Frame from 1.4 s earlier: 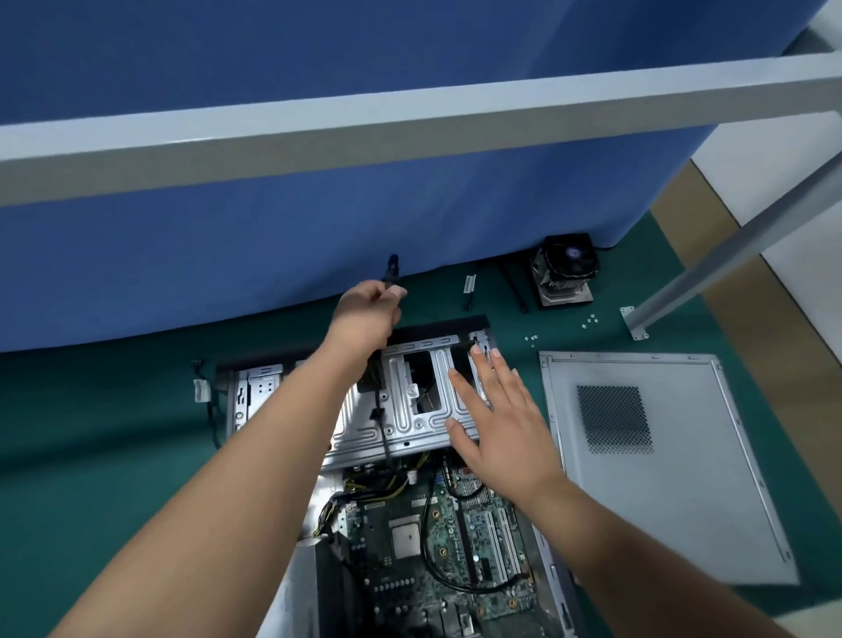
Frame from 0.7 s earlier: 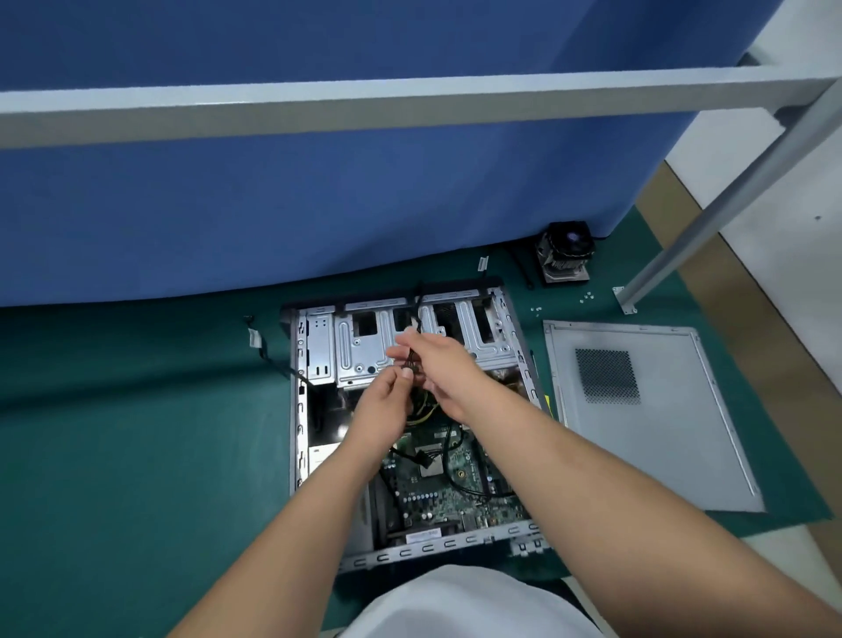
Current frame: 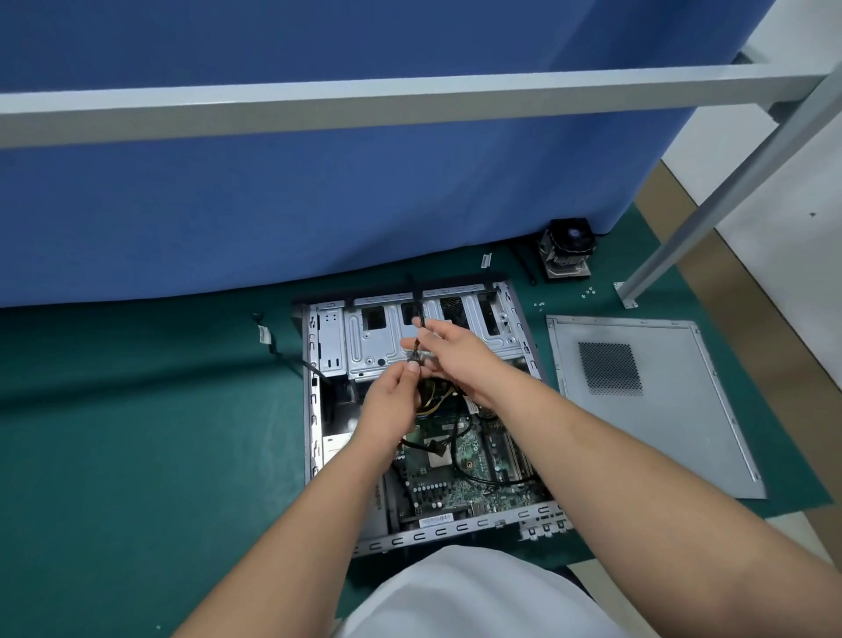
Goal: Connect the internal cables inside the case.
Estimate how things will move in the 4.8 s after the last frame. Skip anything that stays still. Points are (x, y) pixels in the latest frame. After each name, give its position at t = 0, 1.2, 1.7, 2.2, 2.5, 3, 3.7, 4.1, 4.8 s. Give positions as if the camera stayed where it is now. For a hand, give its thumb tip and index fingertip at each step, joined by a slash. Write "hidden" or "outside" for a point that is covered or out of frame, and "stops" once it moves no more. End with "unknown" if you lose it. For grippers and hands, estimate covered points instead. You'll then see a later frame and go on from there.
black SATA power cable: (418, 329) (240, 395) (246, 412) (285, 402) stops
black cable with white label: (267, 338) (267, 338) (267, 338) (289, 341) (323, 332) (382, 302) (528, 329) (512, 343) (454, 364)
left hand: (410, 363)/(431, 373) (269, 393)/(279, 397) (312, 382)/(303, 378) (312, 362)/(310, 357) (359, 386)/(362, 374) (367, 408)/(358, 405) (360, 417)/(378, 425) (393, 419)/(393, 419) (442, 382)/(442, 368)
right hand: (420, 332)/(411, 326) (464, 380)/(459, 378) (381, 412)/(377, 407) (385, 429)/(381, 407) (392, 378)/(388, 381) (417, 337)/(406, 334) (544, 329)/(532, 326) (521, 359)/(520, 347) (471, 366)/(470, 365)

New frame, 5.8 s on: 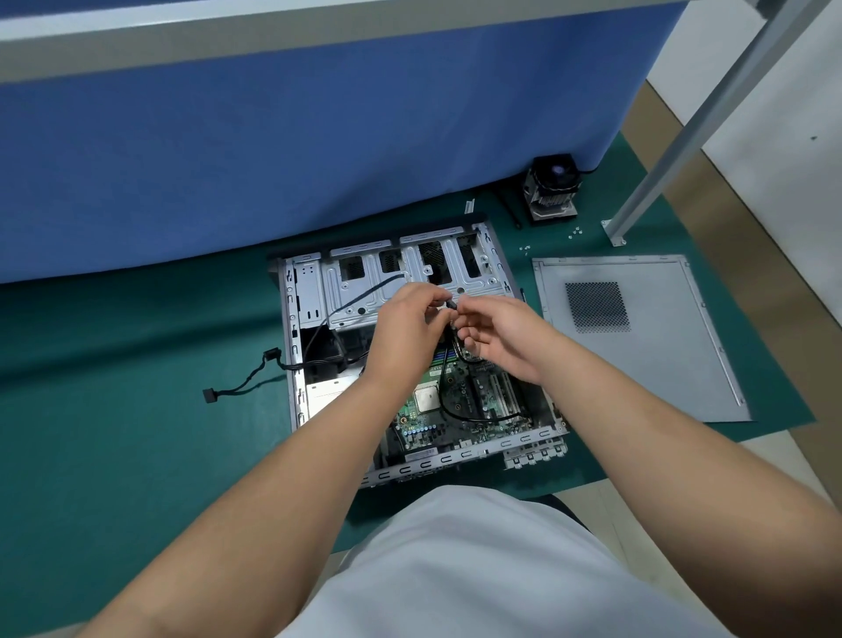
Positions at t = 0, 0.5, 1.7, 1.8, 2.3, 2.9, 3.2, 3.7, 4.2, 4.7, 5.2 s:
black cable with white label: (399, 278) (416, 281) (424, 309) (429, 315) (453, 316) (432, 296) stops
left hand: (447, 311)/(448, 295) (440, 318)/(439, 308) (449, 348)/(451, 346) (452, 349)/(454, 348) (476, 334)/(476, 333) (485, 311)/(479, 296) (489, 314)/(478, 299) (487, 313)/(479, 302) (487, 313)/(482, 302) (494, 316)/(486, 307) (487, 319)/(485, 303)
right hand: (459, 302)/(453, 315) (461, 308)/(456, 300) (441, 268)/(437, 228) stops

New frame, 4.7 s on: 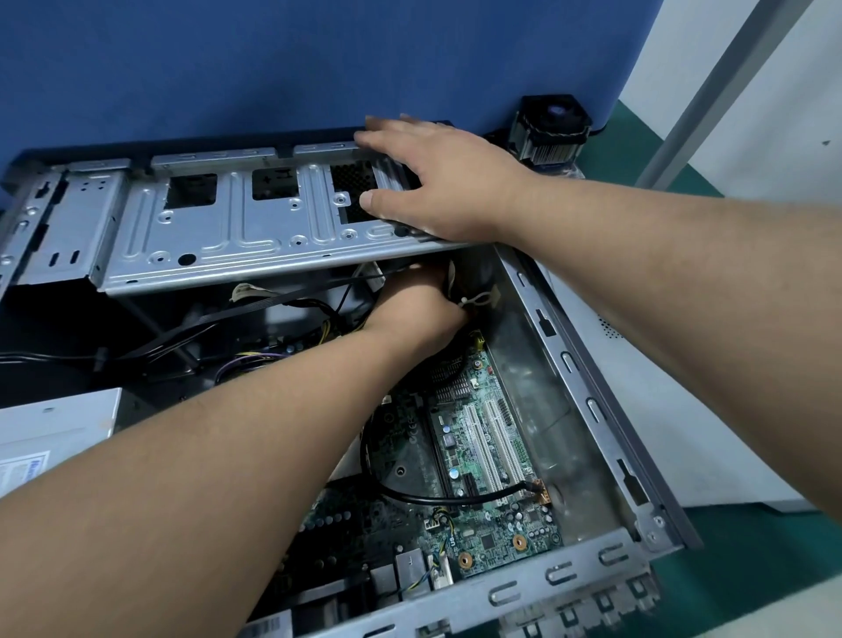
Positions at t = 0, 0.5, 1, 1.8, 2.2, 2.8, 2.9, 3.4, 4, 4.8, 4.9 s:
black cable with white label: (371, 274) (371, 275) (370, 277) (264, 290) (234, 317) hidden hidden hidden hidden hidden hidden
thick black looped cable: (382, 491) (382, 491) (382, 491) (382, 491) (382, 491) (382, 491) (382, 491) (382, 491) (382, 491) (371, 466) (373, 449)
yellow and black wire bundle: (267, 357) (267, 357) (267, 357) (267, 357) (255, 358) (256, 360) (249, 361) (275, 364) (287, 341) stops
left hand: (471, 303)/(457, 289) (459, 309)/(456, 285) (454, 312)/(453, 290) (144, 343)/(164, 350) (141, 354)/(183, 353) (169, 355)/(176, 383) (175, 358)/(177, 391) (175, 361)/(183, 402) (144, 357)/(170, 353) (111, 342)/(120, 311) (127, 346)/(134, 318)
right hand: (365, 189)/(360, 124) (363, 189)/(360, 123) (365, 192)/(360, 127) (365, 192)/(361, 134) (314, 353)/(274, 325) (280, 346)/(290, 295) (261, 335)/(283, 294) (278, 312)/(328, 343) (423, 333)/(434, 332) (363, 450)/(417, 445) (339, 487)/(390, 479)

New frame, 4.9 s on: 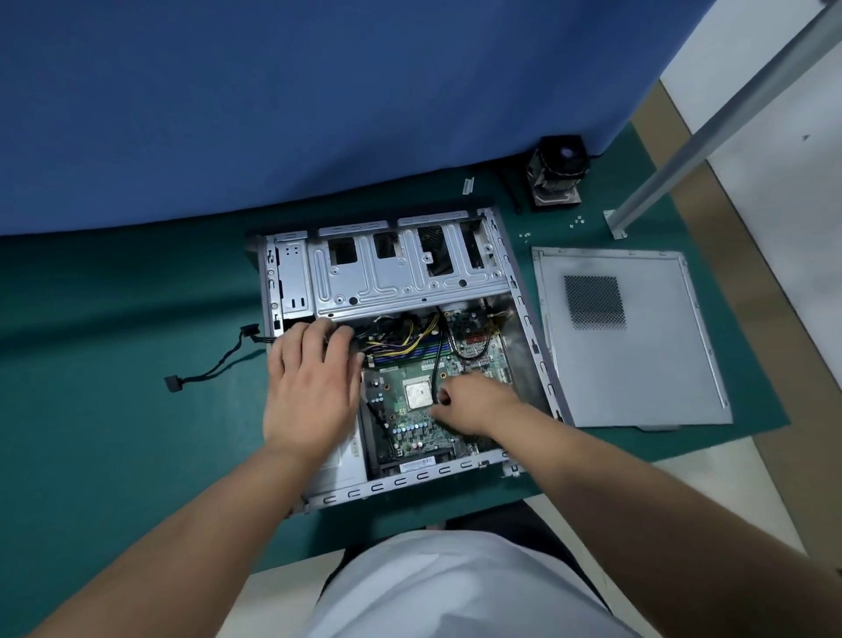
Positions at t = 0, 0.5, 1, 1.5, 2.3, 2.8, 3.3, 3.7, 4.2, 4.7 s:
thick black looped cable: (437, 393) (457, 384) (466, 384) (468, 389) (468, 378) (469, 383) (469, 381) (451, 364) (459, 371) (460, 360)
left hand: (352, 357)/(342, 338) (446, 369)/(439, 355) (446, 360)/(449, 343) (437, 361)/(462, 336) (430, 349)/(455, 335) (423, 351)/(456, 339) (425, 366)/(449, 340) (432, 365)/(444, 323) (427, 370)/(453, 328) (426, 367)/(452, 327)
right hand: (427, 412)/(447, 409) (476, 407)/(465, 398) (490, 397)/(475, 371) (498, 399)/(471, 378) (499, 413)/(483, 405) (507, 422)/(484, 408) (485, 412)/(480, 397) (465, 388)/(458, 345) (471, 382)/(465, 349) (480, 399)/(466, 352)

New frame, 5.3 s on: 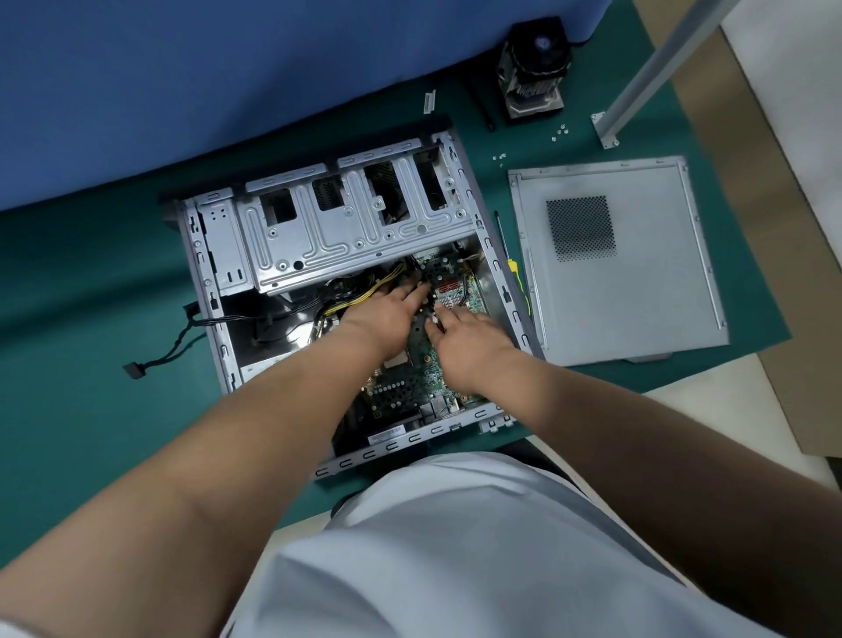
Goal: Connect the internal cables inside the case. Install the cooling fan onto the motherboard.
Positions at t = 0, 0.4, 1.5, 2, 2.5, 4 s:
black CPU cooling fan: (535, 58) (535, 58) (535, 58) (535, 58) (534, 45) (393, 310)
thick black looped cable: (430, 316) (450, 365) stops
left hand: (388, 326)/(423, 283) (316, 315)/(355, 267) (326, 299)/(340, 242) (386, 153)/(374, 115) (383, 140)/(360, 128) (405, 328)/(378, 304)
right hand: (462, 363)/(432, 317) (498, 310)/(468, 243) (481, 305)/(487, 230) (526, 160)/(527, 150) (512, 51)/(544, 45) (401, 350)/(412, 307)

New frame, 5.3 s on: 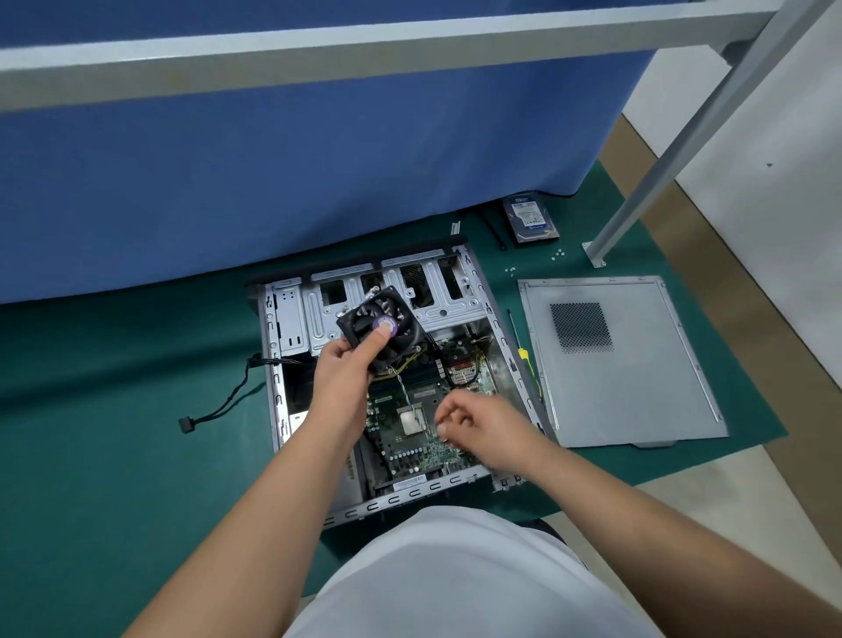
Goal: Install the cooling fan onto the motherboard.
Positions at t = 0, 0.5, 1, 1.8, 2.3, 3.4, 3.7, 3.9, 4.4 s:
black CPU cooling fan: (382, 328) (395, 342) (434, 370) (436, 398) (432, 414) (406, 419) stops
left hand: (393, 334)/(374, 338) (411, 347)/(383, 340) (436, 379)/(414, 358) (394, 364)/(395, 379) (356, 372)/(355, 369) (329, 376)/(329, 374) stops
right hand: (440, 430)/(436, 426) (445, 381)/(439, 347) (451, 395)/(421, 334) (441, 429)/(417, 360) (430, 450)/(416, 378) (412, 453)/(397, 389) (402, 460)/(396, 387) (384, 457)/(390, 390) (367, 403)/(396, 398)

